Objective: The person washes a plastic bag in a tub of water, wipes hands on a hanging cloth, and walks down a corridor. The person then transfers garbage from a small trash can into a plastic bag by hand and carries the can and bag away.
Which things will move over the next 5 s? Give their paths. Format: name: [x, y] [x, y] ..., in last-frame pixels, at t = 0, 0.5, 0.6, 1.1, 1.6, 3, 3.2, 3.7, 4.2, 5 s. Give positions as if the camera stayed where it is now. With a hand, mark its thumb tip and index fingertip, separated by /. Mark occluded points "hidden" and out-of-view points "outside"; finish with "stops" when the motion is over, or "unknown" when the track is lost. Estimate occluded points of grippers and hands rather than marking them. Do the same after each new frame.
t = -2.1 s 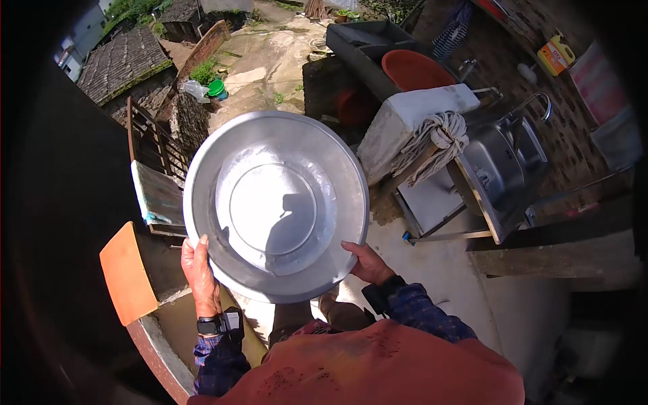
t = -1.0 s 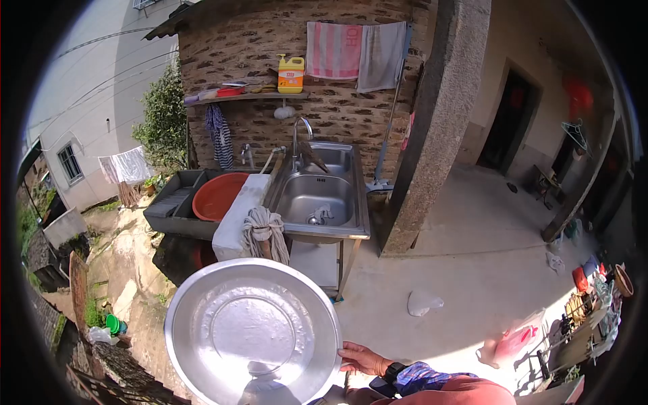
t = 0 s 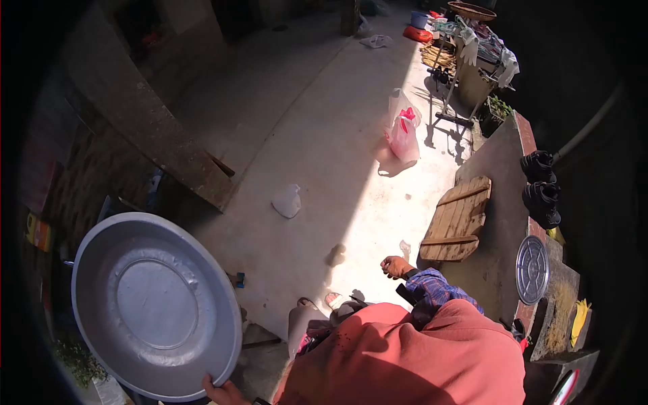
large metal basin: [157, 306] [178, 244] [182, 236] [253, 164] [313, 114] [404, 178] [408, 165] [416, 165] [412, 173] [413, 174]
red plastic bag: [405, 127] [405, 127] [405, 127] [405, 127] [405, 127] [405, 127] [405, 127] [405, 127] [413, 112] [402, 96]
translucent bag with red logo: [402, 132] [402, 132] [402, 132] [402, 132] [402, 132] [402, 132] [402, 132] [398, 129] [408, 111] [394, 102]
left hand: [203, 376]/[201, 367] [197, 327]/[191, 318] [195, 317]/[190, 310] [225, 223]/[226, 222] [277, 155]/[275, 154] [370, 75]/[369, 81] [382, 81]/[379, 85] [403, 96]/[400, 99] [414, 67]/[415, 72] [397, 71]/[396, 74]
right hand: [381, 268]/[381, 267] [379, 286]/[380, 285] [374, 280]/[372, 278] [383, 282]/[383, 282] [406, 199]/[404, 201] [389, 184]/[384, 185] [391, 167]/[388, 170] [395, 162]/[392, 164] [388, 164]/[387, 167] [388, 167]/[387, 167]

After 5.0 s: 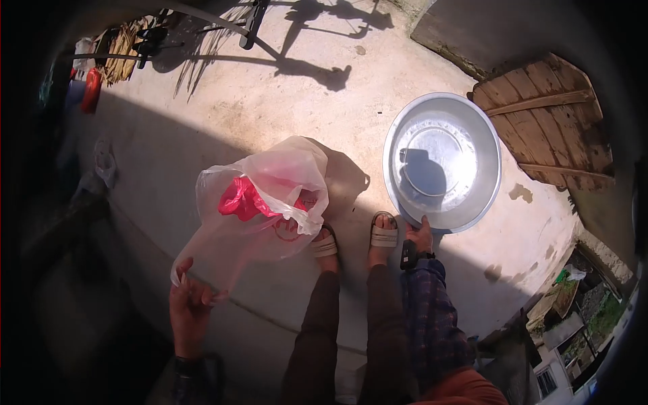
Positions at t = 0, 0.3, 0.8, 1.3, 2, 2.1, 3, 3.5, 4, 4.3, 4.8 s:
red plastic bag: [249, 199] [241, 206] [253, 211] [233, 234] [218, 304] [216, 336] [249, 379] [304, 397] [445, 268] [521, 271] [345, 354]
translucent bag with red logo: [263, 208] [258, 217] [247, 232] [242, 238] [248, 239] [273, 238] [353, 232] [362, 208] [369, 186] stops
plain clear plastic bag: hidden hidden hidden hidden hidden hidden hidden [327, 221] [318, 253] [278, 227] [232, 158]
left hand: [183, 281]/[189, 259] [187, 289]/[192, 271] [177, 309]/[181, 297] [174, 312]/[172, 297] [150, 298]/[155, 273] [178, 285]/[182, 264] [261, 309]/[259, 287] [197, 255]/[187, 253] [198, 280]/[192, 281] [190, 254]/[186, 257] [372, 366]/[360, 329]
right hand: [422, 217]/[417, 215] [301, 276]/[294, 254] [252, 229]/[248, 219] [182, 245]/[184, 243] [157, 366]/[146, 341] [156, 395]/[151, 372] unknown

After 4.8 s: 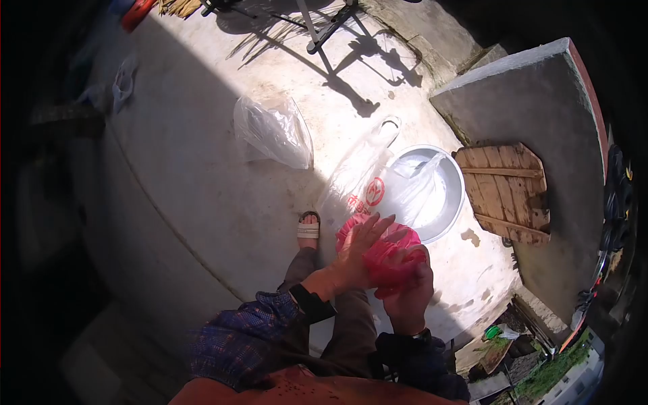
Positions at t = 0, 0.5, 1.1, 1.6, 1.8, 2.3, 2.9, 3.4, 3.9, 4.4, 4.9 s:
red plastic bag: [385, 250] [282, 226] [211, 239] [201, 231] [200, 225] [237, 192] [385, 145] [401, 151] stops
translucent bag with red logo: [373, 186] [373, 186] [321, 133] [310, 99] [301, 90] [301, 90] [301, 90] [301, 90] [293, 92] [248, 149] [224, 184]
left hand: [390, 271]/[398, 232] [280, 255]/[282, 251] [214, 252]/[224, 262] [198, 246]/[211, 255] [202, 240]/[211, 244] [242, 228]/[238, 213] [266, 199]/[269, 199] [240, 190]/[244, 192] [238, 153]/[242, 154] [204, 170]/[208, 166] [192, 219]/[197, 216]
right hand: [424, 259]/[411, 250] [403, 203]/[422, 202] [330, 149]/[324, 145] [358, 146]/[360, 146] [306, 191]/[309, 186] [246, 228]/[244, 208] [373, 147]/[376, 149] [293, 120]/[283, 99] [281, 118]/[280, 114] [309, 167]/[312, 160] [282, 152]/[284, 148]

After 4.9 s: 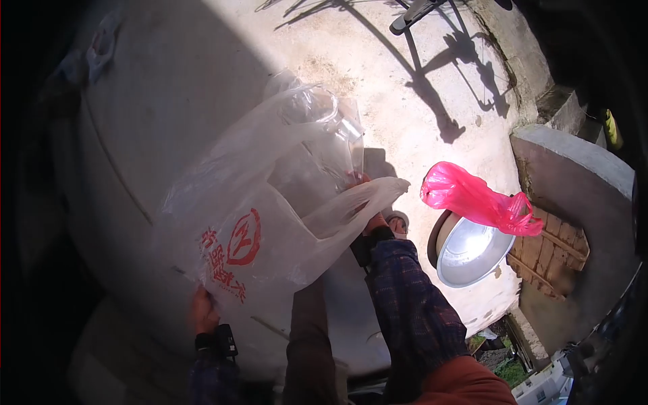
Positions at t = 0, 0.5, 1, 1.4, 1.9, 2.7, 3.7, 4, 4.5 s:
translucent bag with red logo: [253, 223] [273, 205] [236, 226] [197, 192] [327, 231] [557, 325] [517, 389] [522, 390] [521, 385]
plain clear plastic bag: [322, 137] [358, 261] [303, 302] [334, 299] [483, 330] outside [459, 394] [470, 392] [484, 383]
left hand: [213, 287]/[217, 275] [241, 293]/[245, 273] [228, 316]/[240, 304] [217, 331]/[221, 303] outside/[410, 398] outside outside outside outside
right hand: [349, 186]/[348, 175] [282, 310]/[280, 285] [275, 332]/[264, 320] [372, 368]/[362, 366] [470, 380]/[464, 378] outside outside outside/[451, 403] [462, 400]/[463, 394]

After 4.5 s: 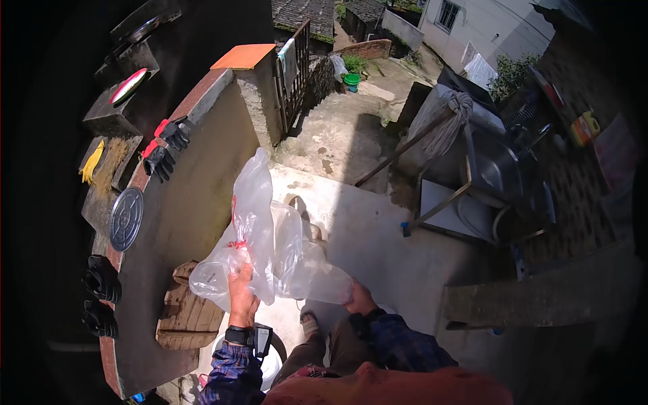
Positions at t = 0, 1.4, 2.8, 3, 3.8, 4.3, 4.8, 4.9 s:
translucent bag with red logo: [241, 233] [334, 44] [353, 49] [355, 51] [365, 55] [370, 65] [357, 71] [355, 71]
plain clear plastic bag: [307, 261] [347, 84] [367, 68] [370, 68] [378, 68] [390, 74] [401, 81] [402, 83]
left hand: [247, 261]/[250, 251] [328, 46]/[330, 48] [348, 51]/[348, 52] [351, 53]/[351, 54] [362, 57]/[363, 58] [370, 65]/[370, 66] [353, 69]/[354, 71] [351, 69]/[352, 71]
right hand: [346, 281]/[341, 277] [364, 90]/[360, 91] [379, 71]/[378, 72] [382, 70]/[381, 71] [388, 68]/[387, 69] [402, 75]/[402, 76] [405, 80]/[406, 82] [407, 81]/[408, 83]

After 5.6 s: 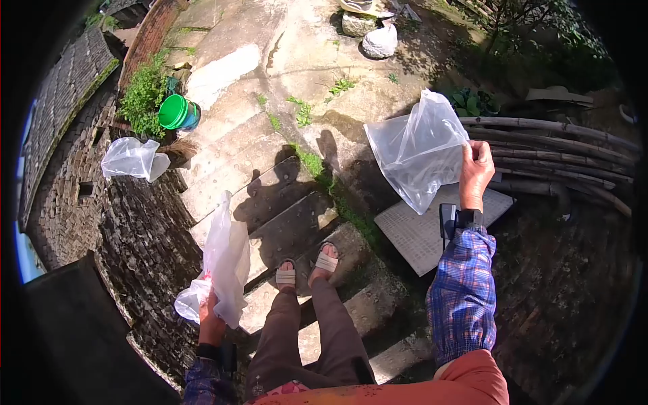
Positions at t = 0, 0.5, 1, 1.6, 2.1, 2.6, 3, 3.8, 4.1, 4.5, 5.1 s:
translucent bag with red logo: [219, 265] [232, 258] [233, 242] [223, 174] [235, 166] [238, 170] [221, 127] [229, 141] [231, 146] [230, 146] [234, 171]
plain clear plastic bag: [417, 149] [438, 170] [415, 189] [330, 142] [278, 118] [280, 127] [277, 126] [280, 148] [282, 152] [278, 154] [259, 153]
left hand: [226, 302]/[219, 284] [235, 281]/[233, 268] [227, 246]/[202, 234] [236, 186]/[239, 179] [271, 155]/[278, 153] [265, 156]/[270, 151] [262, 149]/[251, 142] [263, 143]/[264, 140] [265, 155]/[263, 151] [257, 150]/[261, 148] [219, 140]/[221, 135]
right hand: [453, 148]/[460, 151] [462, 167]/[467, 173] [444, 187]/[447, 192] [357, 145]/[359, 146] [265, 175]/[268, 167] [289, 143]/[293, 143] [286, 139]/[292, 140] [295, 143]/[299, 147] [293, 147]/[295, 149] [317, 146]/[311, 154] [300, 171]/[298, 166]

